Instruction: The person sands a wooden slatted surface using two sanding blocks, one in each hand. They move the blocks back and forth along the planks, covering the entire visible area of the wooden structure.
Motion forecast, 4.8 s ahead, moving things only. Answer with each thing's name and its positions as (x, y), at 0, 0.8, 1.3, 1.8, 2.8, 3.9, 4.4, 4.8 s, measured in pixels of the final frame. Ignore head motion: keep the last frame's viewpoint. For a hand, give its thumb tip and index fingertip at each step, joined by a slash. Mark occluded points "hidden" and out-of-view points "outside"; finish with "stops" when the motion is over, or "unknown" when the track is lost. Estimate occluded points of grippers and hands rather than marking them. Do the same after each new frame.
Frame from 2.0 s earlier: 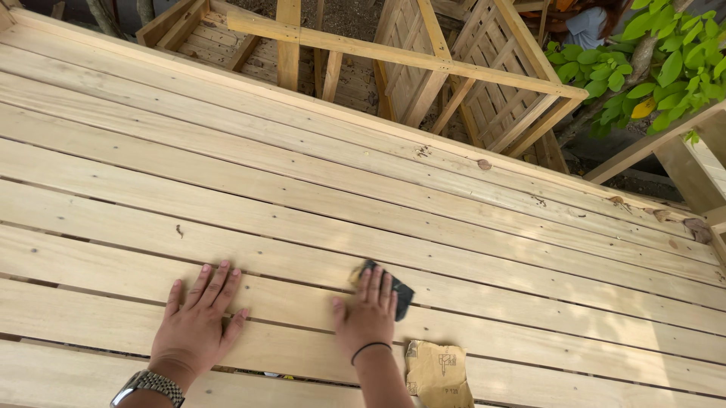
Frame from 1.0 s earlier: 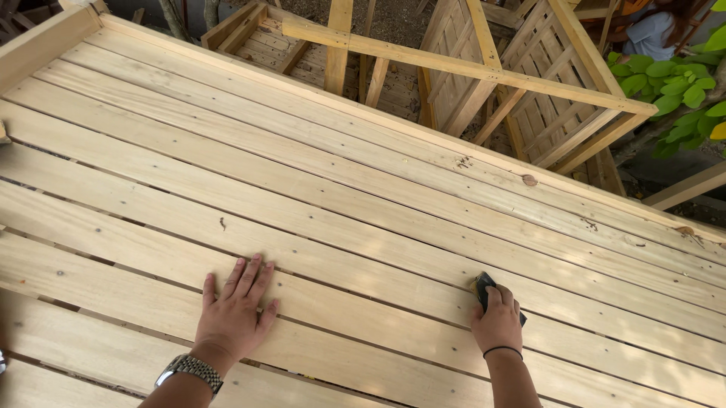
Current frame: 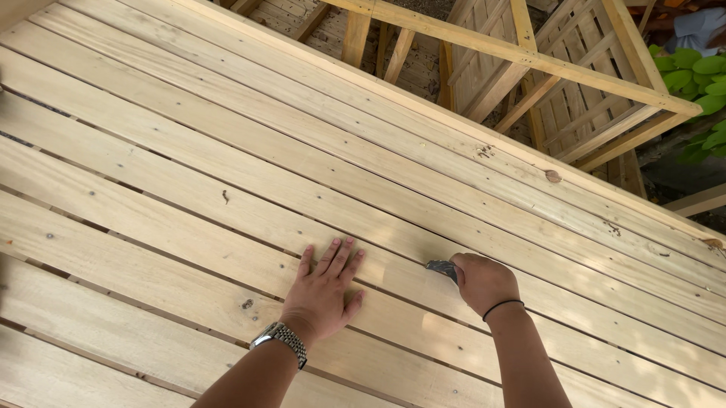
folded black sandpaper with tan backing: (446, 270) (426, 260) (415, 248) (403, 247) (333, 220) (446, 276) (407, 284) (544, 323)
left hand: (362, 291)/(359, 250) (364, 291)/(361, 249) (363, 291)/(360, 251) (361, 292)/(358, 251) (362, 297)/(351, 253) (349, 290)/(342, 245) (339, 286)/(335, 243) (339, 281)/(337, 237)
right hand: (459, 268)/(458, 268) (431, 261)/(439, 259) (415, 258)/(436, 255) (407, 255)/(424, 255) (340, 225)/(357, 230) (428, 295)/(443, 277) (388, 307)/(409, 284) (508, 325)/(528, 312)

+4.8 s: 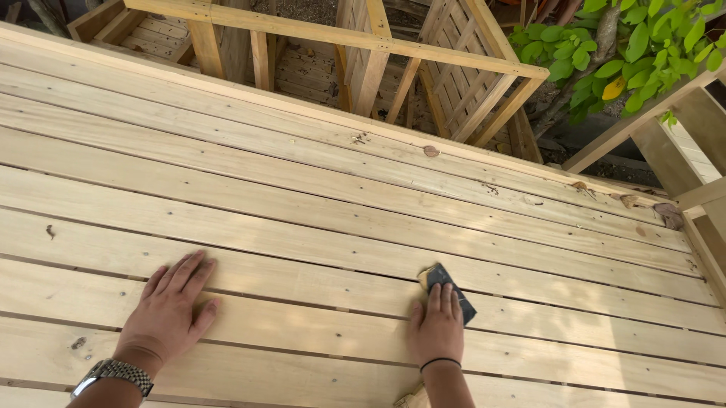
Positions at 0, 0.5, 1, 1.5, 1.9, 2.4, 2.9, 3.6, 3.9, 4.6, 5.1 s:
folded black sandpaper with tan backing: (446, 292) (382, 329) (429, 308) (438, 269) (440, 266) (428, 269) (434, 269) (409, 263) (431, 267) (439, 272) (445, 274)
left hand: (219, 297)/(214, 252) (306, 301)/(278, 267) (345, 322)/(330, 283) (349, 322)/(336, 283) (350, 322)/(338, 283) (351, 322)/(339, 283) (351, 322)/(337, 283) (350, 322)/(336, 283) stops
right hand: (412, 303)/(432, 285) (371, 352)/(387, 311) (441, 327)/(438, 306) (452, 273)/(447, 266) (454, 272)/(449, 261) (442, 273)/(437, 265) (434, 274)/(439, 264) (422, 271)/(430, 263) (430, 272)/(439, 267) (434, 275)/(440, 270) (439, 277)/(445, 271)

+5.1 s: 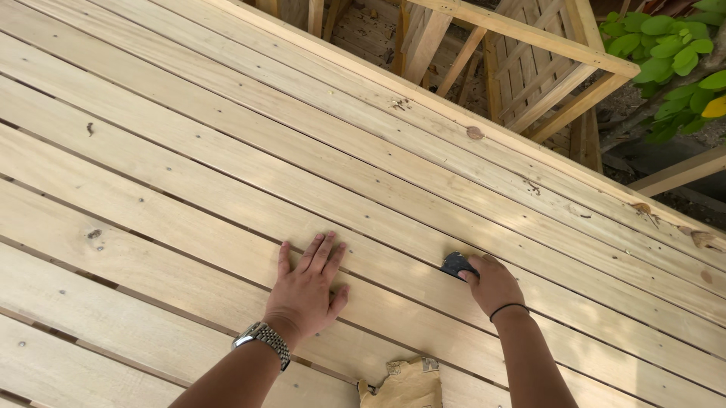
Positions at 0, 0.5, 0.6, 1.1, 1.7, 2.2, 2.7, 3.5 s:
folded black sandpaper with tan backing: (459, 266) (479, 275) (504, 276) (444, 285) (466, 290) (516, 311) (478, 311) (516, 313)
left hand: (344, 288)/(338, 246) (340, 288)/(337, 244) (339, 288)/(335, 244) (331, 285)/(330, 240) stops
right hand: (452, 268)/(460, 264) (482, 277)/(491, 274) (504, 279)/(513, 279) (424, 304)/(440, 283) (426, 300)/(453, 278) (500, 317)/(514, 296) (438, 305)/(469, 284) (534, 335)/(529, 339)

